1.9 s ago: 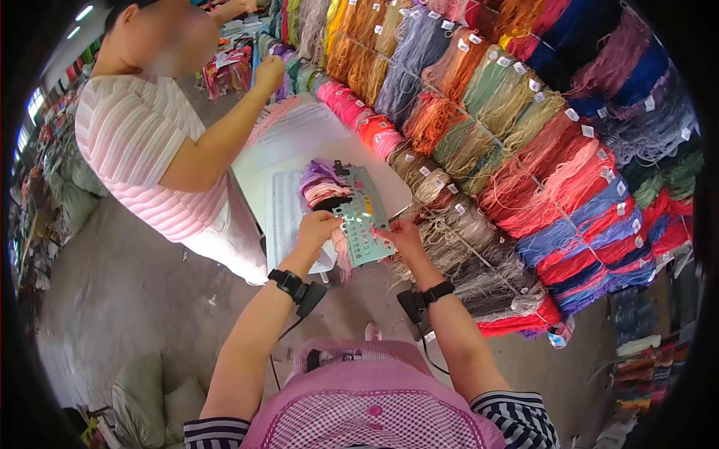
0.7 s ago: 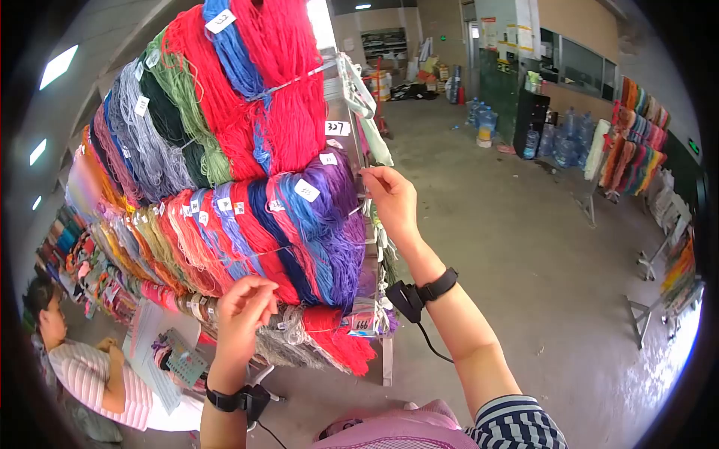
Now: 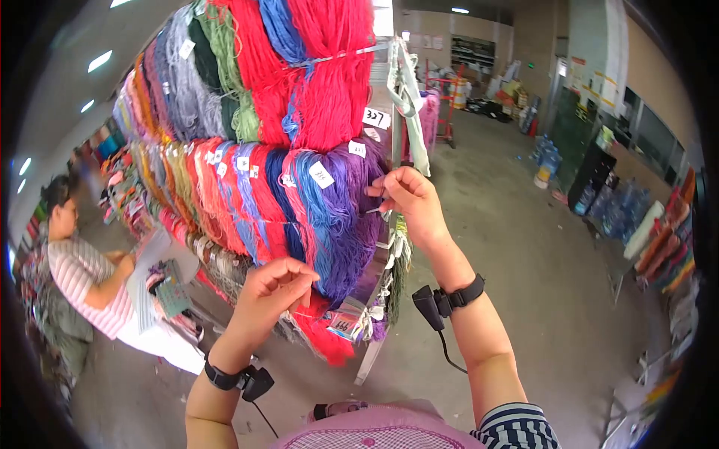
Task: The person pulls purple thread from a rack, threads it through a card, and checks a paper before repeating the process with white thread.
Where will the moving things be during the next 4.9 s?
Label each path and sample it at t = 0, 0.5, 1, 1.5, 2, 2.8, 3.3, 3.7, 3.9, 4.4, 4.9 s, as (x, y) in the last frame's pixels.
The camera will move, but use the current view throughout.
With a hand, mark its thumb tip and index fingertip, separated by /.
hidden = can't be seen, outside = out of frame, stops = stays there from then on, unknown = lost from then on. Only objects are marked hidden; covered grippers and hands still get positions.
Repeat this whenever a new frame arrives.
purple thread strands: (376, 189) (401, 205) (394, 193) (394, 199) (402, 277) (269, 439) (293, 412) (316, 386) (327, 383) (382, 356) (389, 362)
left hand: (307, 279)/(313, 281) (393, 194)/(400, 196) (366, 224)/(372, 217) (360, 252)/(367, 245) (410, 297)/(418, 312) (257, 440)/(259, 445) (270, 401)/(280, 408) (289, 378)/(301, 386) (294, 372)/(305, 379) (402, 339)/(407, 327) (389, 345)/(401, 353)
right hand: (388, 177)/(384, 183) (413, 202)/(409, 211) (380, 206)/(382, 193) (407, 188)/(397, 194) (441, 271)/(435, 262) (390, 179)/(385, 178) (395, 179)/(388, 183) (402, 200)/(399, 207) (445, 286)/(448, 288) (470, 341)/(471, 336) (409, 249)/(408, 242)

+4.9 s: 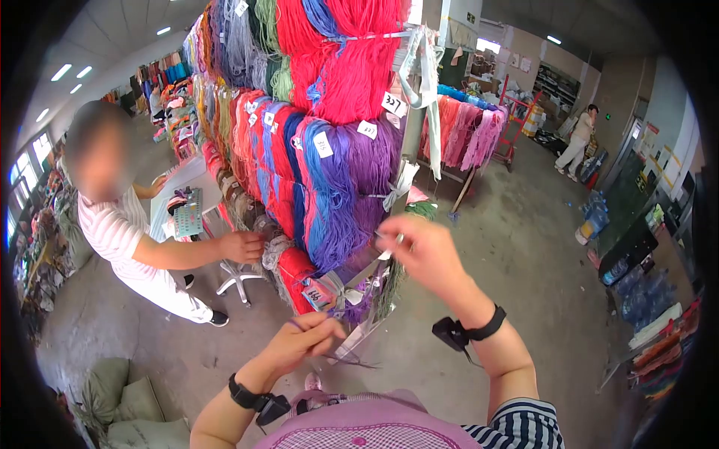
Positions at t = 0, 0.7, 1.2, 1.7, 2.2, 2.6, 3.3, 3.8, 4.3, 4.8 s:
purple thread strands: (328, 342) (273, 325) (266, 328) (269, 329) (270, 332) (268, 328) (372, 209) (377, 202) (376, 203) (268, 312)
left hand: (334, 326)/(344, 340) (265, 319)/(276, 331) (256, 320)/(267, 332) (258, 321)/(267, 332) (259, 322)/(269, 334) (247, 313)/(261, 309) (381, 186)/(387, 192) (375, 195)/(377, 202) (373, 207)/(375, 220) (249, 286)/(262, 297)
right hand: (385, 242)/(387, 234) (398, 169)/(397, 172) (396, 159)/(388, 167) (392, 157)/(382, 163) (387, 161)/(386, 161) (401, 208)/(392, 213) (403, 203)/(396, 199) (388, 194)/(381, 184) (387, 183)/(380, 183) (392, 170)/(392, 170)

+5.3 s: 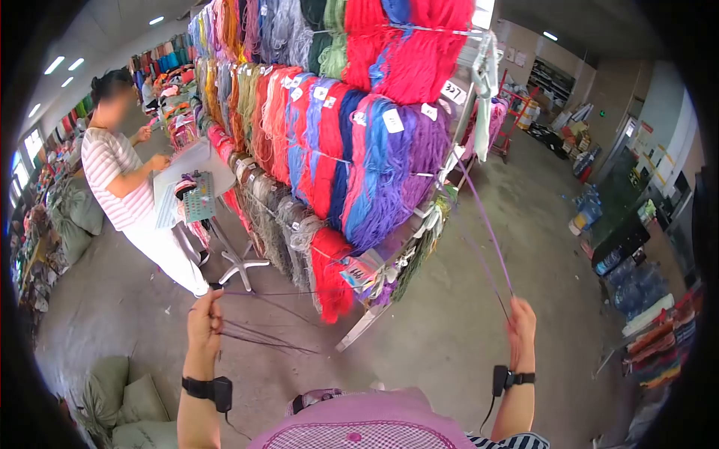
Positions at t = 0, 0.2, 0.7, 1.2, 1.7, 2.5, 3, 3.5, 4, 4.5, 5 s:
teal perforated thread card: (199, 200) (199, 200) (199, 200) (199, 200) (197, 200) (197, 200) (181, 213) (165, 203) (174, 201) (195, 201) (209, 198)
purple thread strands: (249, 326) (198, 335) (140, 301) (156, 211) (177, 201) (179, 200) (136, 220) (154, 203) (152, 206) (159, 210) (163, 203)
left hand: (207, 291)/(218, 295) (148, 304)/(158, 306) (119, 266)/(129, 265) (157, 195)/(163, 199) (177, 189)/(180, 195) (183, 192)/(186, 193) (113, 210)/(114, 213) (154, 199)/(155, 198) (148, 201)/(146, 203) (178, 210)/(177, 214) (180, 193)/(181, 197)
right hand: (515, 302)/(514, 305) (512, 393)/(514, 395) (295, 306)/(298, 310) (190, 191)/(193, 191) (183, 195)/(186, 191) (184, 192)/(192, 186) (188, 195)/(192, 195) (159, 207)/(161, 197) (166, 208)/(166, 199) (198, 195)/(205, 198) (210, 196)/(221, 190)

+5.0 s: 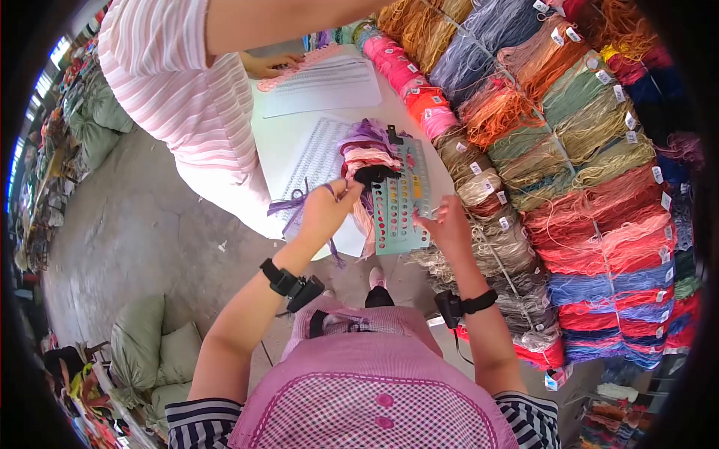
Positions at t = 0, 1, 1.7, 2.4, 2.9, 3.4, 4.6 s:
teal perforated thread card: (400, 204) (394, 179) (391, 178) (390, 194) (390, 194) (392, 190) (388, 202)
purple thread strands: (306, 202) (322, 196) (317, 187) (335, 209) (338, 202) (342, 184) (340, 191)
left hand: (358, 197)/(353, 200) (338, 168)/(337, 169) (319, 178)/(309, 173) (288, 180)/(321, 194) (364, 180)/(373, 185) (378, 178)/(379, 188) (319, 176)/(321, 179)
right hand: (417, 215)/(435, 206) (385, 212)/(391, 197) (378, 209)/(386, 195) (426, 217)/(428, 209) (401, 184)/(400, 183) (383, 192)/(390, 181) (382, 185)/(389, 187)

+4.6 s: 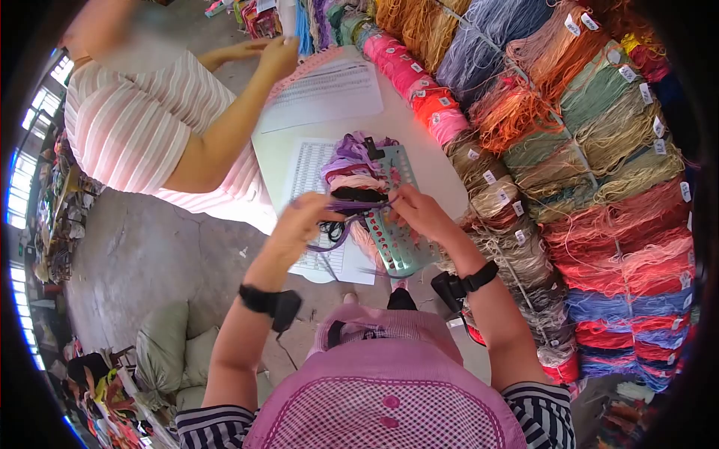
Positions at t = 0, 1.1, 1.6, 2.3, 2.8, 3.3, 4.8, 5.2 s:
teal perforated thread card: (395, 219) (397, 220) (397, 220) (398, 224) (402, 227) (407, 224) (409, 242) (407, 264)
printed paper chart: (320, 202) (320, 202) (320, 202) (320, 202) (320, 202) (320, 202) (320, 213) (293, 239)
purple thread strands: (343, 213) (310, 226) (310, 226) (310, 226) (310, 226) (310, 226) (327, 229) (299, 277)
left hand: (319, 200)/(321, 202) (336, 254)/(356, 265) (377, 213)/(381, 203) (391, 205)/(393, 208) (398, 210)/(401, 213) (385, 208)/(398, 203) (306, 195)/(288, 171) (266, 226)/(257, 213)
right hand: (387, 203)/(396, 203) (477, 251)/(476, 263) (406, 202)/(408, 199) (400, 215)/(403, 205) (403, 219)/(407, 208) (405, 217)/(412, 207) (420, 255)/(422, 251) (415, 280)/(415, 270)

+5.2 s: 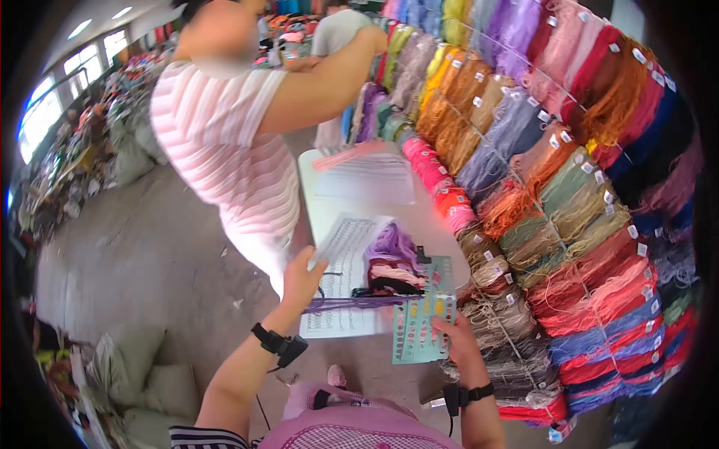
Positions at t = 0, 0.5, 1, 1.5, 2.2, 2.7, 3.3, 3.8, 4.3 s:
teal perforated thread card: (424, 314) (359, 341) (216, 334) (174, 280) (183, 184) (198, 161) (250, 121) (311, 59) (359, 37)
printed paper chart: (348, 275) (176, 302) (119, 312) (114, 240) (137, 156) (168, 133) (215, 113) (233, 110) (330, 66)
purple thread strands: (354, 302) (286, 390) (202, 367) (135, 315) (131, 216) (175, 169) (235, 120) (284, 60) (330, 35)
left hand: (324, 262)/(316, 251) (153, 317)/(153, 311) (93, 319)/(96, 312) (94, 247)/(98, 242) (120, 155)/(125, 155) (156, 121)/(159, 122) (206, 100)/(203, 102) (232, 100)/(231, 101) (324, 52)/(327, 54)
right hand: (436, 320)/(434, 314) (382, 370)/(377, 359) (224, 345)/(227, 335) (165, 265)/(173, 267) (182, 186)/(185, 187) (197, 162)/(199, 163) (247, 123)/(249, 124) (310, 59)/(312, 59) (353, 41)/(357, 41)

